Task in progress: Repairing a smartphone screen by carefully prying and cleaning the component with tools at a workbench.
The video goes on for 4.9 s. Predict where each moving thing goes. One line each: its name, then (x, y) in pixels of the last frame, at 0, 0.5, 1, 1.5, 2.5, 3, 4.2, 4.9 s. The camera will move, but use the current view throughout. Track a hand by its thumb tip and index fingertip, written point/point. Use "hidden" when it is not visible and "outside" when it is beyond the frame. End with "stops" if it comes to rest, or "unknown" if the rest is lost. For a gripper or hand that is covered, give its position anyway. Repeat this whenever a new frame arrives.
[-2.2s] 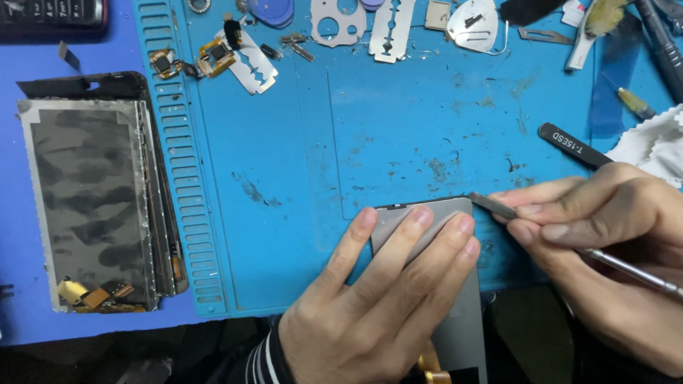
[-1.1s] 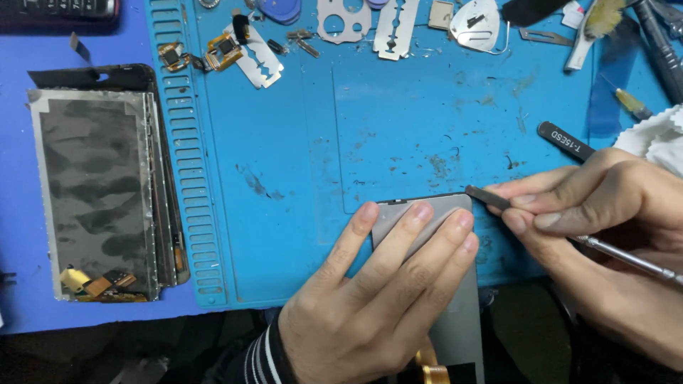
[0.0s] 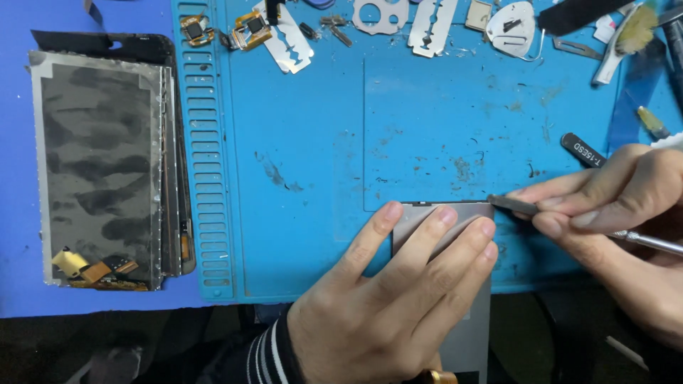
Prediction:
gray smartphone display panel with gold flex cable: (440, 299) (435, 292) (429, 288) (427, 287) stops
metal precision knife with flat blade: (613, 233) (606, 243) (635, 218) (628, 239) (622, 224) (617, 227) (613, 219) (609, 216)
left hand: (466, 283)/(491, 247) (446, 282)/(460, 279) (430, 283)/(438, 287) (436, 290)/(471, 255) (433, 292)/(463, 256) (433, 294)/(464, 259) (435, 296)/(466, 254) (430, 297)/(463, 260)
right hand: (550, 220)/(569, 232) (546, 228)/(562, 245) (569, 227)/(571, 222) (571, 222)/(570, 225) (554, 203)/(555, 215) (543, 208)/(549, 220) (538, 203)/(540, 217) (542, 201)/(532, 207)

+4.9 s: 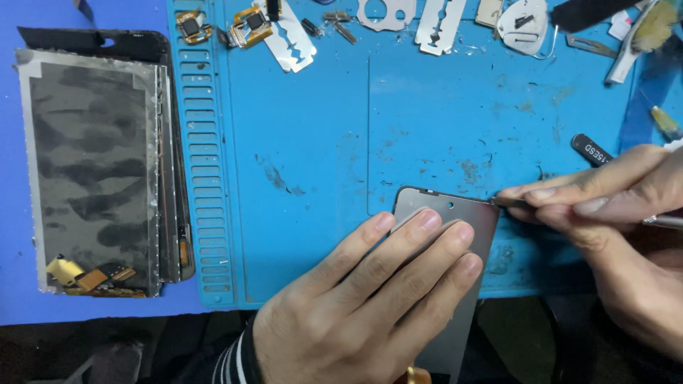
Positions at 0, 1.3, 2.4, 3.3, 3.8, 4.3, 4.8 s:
metal precision knife with flat blade: (623, 218) (629, 216) (634, 228) (630, 239) (636, 225) (633, 237) (638, 239)
right hand: (552, 201)/(541, 207) (554, 203)/(545, 208) (555, 217)/(542, 218) (543, 215)/(541, 223) (556, 214)/(546, 220) (546, 215)/(541, 230) (547, 224)/(564, 235)

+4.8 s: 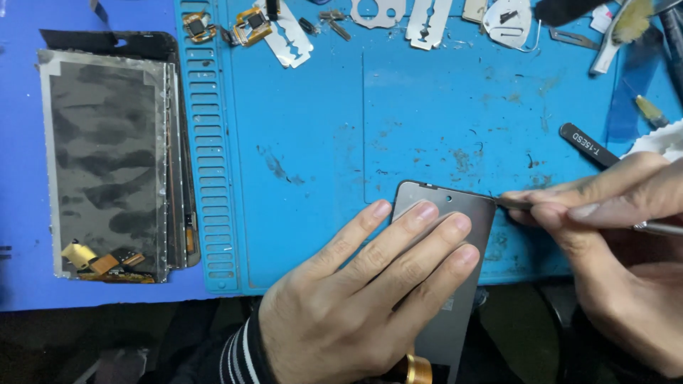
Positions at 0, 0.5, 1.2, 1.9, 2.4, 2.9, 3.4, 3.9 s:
metal precision knife with flat blade: (623, 223) (635, 213) (616, 251) (605, 289) (631, 243) (621, 244) (614, 245) (612, 256)
left hand: (437, 291)/(469, 248) (442, 289)/(476, 253) (442, 286)/(473, 252) (443, 288)/(469, 250) (445, 284)/(470, 238) (435, 280)/(466, 237) (433, 283)/(460, 237) (437, 280)/(460, 240)
right hand: (538, 211)/(555, 222) (599, 215)/(573, 207) (545, 230)/(585, 210) (547, 266)/(524, 232) (568, 217)/(592, 198) (585, 215)/(543, 196) (557, 246)/(564, 204) (566, 249)/(542, 209)

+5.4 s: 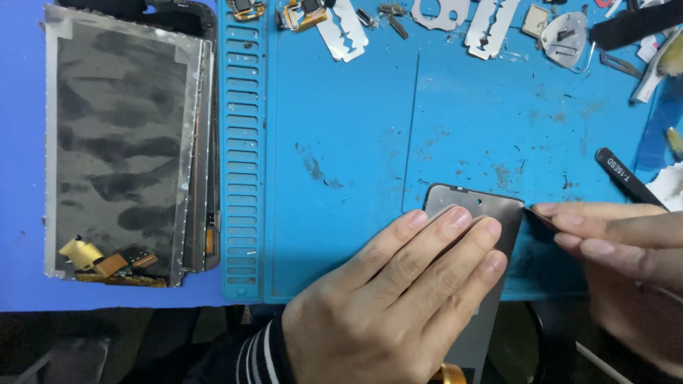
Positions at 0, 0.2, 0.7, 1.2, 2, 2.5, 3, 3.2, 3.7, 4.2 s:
metal precision knife with flat blade: (625, 276) (622, 272) (622, 271) (626, 266) (628, 264) stops
right hand: (568, 286)/(594, 239) (595, 245)/(564, 237) (576, 259)/(557, 229) (595, 242)/(555, 227) (578, 243)/(582, 227) (577, 248)/(575, 219) (605, 228)/(557, 232) (590, 230)/(565, 223) (591, 246)/(571, 226) (601, 241)/(569, 224)

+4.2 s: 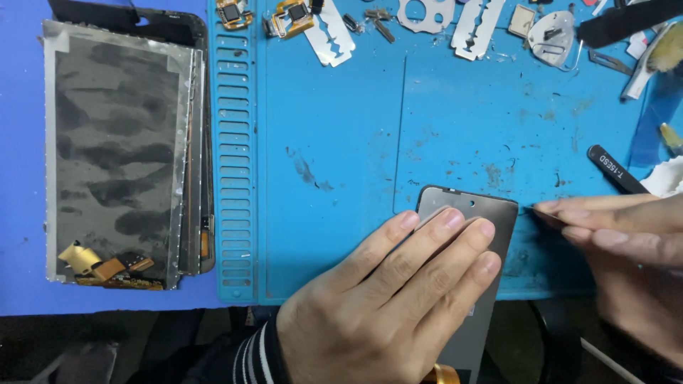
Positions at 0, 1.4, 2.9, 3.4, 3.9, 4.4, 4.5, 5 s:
metal precision knife with flat blade: (630, 259) (622, 262) (650, 235) (642, 231) (638, 229) (639, 231) (644, 233) (641, 226)
right hand: (601, 239)/(569, 222) (561, 242)/(580, 232) (583, 215)/(547, 214) (571, 212)/(595, 213) (563, 214)/(591, 205) (563, 210)/(545, 217) (559, 214)/(546, 223) (560, 207)/(560, 212)

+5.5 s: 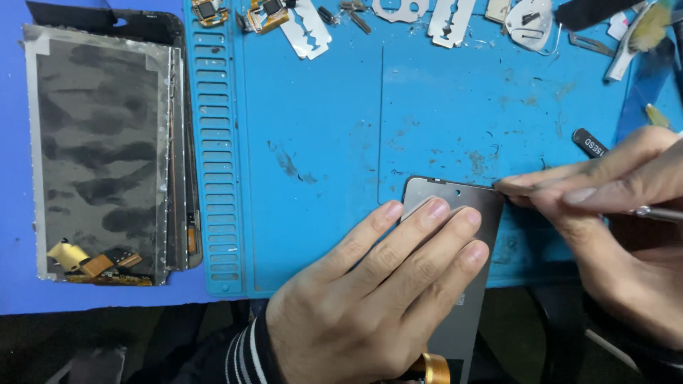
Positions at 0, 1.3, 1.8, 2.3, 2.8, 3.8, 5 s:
gray smartphone display panel with gold flex cable: (440, 277) (440, 277) (442, 275) (442, 276) (443, 280) (455, 283) (455, 286)
metal precision knife with flat blade: (623, 209) (628, 199) (629, 210) (625, 206) (611, 215) (639, 210) (626, 204)
left hand: (452, 287)/(481, 241) (457, 316)/(480, 247) (464, 320)/(483, 246) (458, 309)/(486, 248) (454, 294)/(485, 251) (461, 292)/(491, 250) (466, 292)/(497, 252)
right hand: (544, 196)/(563, 190) (560, 193)/(532, 198) (565, 199)/(532, 200) (554, 202)/(533, 211) (532, 214)/(533, 227) (557, 215)/(546, 207) (545, 211)/(583, 186)

